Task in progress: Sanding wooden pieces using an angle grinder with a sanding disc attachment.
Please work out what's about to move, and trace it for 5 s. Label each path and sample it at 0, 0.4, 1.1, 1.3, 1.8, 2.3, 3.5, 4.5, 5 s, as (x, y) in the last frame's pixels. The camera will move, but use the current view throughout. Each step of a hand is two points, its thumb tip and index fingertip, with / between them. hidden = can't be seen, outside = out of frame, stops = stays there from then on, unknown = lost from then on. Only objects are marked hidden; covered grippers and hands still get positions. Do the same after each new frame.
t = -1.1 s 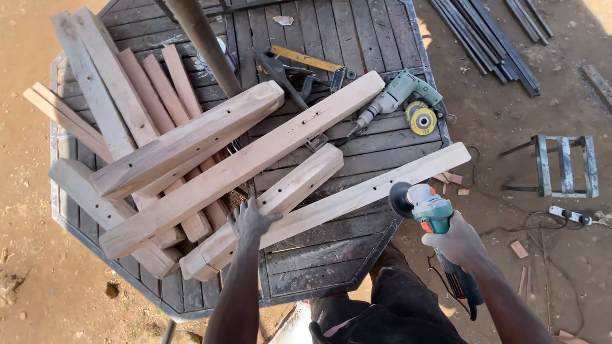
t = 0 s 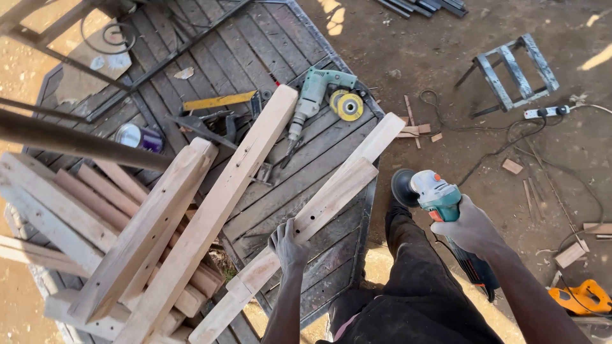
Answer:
teal and white angle grinder: (449, 215) (485, 168) (461, 129) (449, 127) (451, 119) (445, 101) (455, 123) (441, 101) (446, 114)
short wooden beam with drilled holes: (304, 224) (330, 188) (352, 167) (353, 165) (356, 161) stops
left hand: (304, 243)/(295, 222) (335, 204)/(317, 184) (382, 161)/(359, 147) (386, 159)/(361, 147) (389, 156)/(364, 144) stops
right hand: (436, 228)/(444, 209) (477, 182)/(477, 169) (469, 144)/(465, 130) (462, 140)/(457, 124) (467, 133)/(461, 118) (459, 115)/(452, 101) (469, 134)/(457, 115) (454, 114)/(448, 97) (460, 127)/(454, 108)

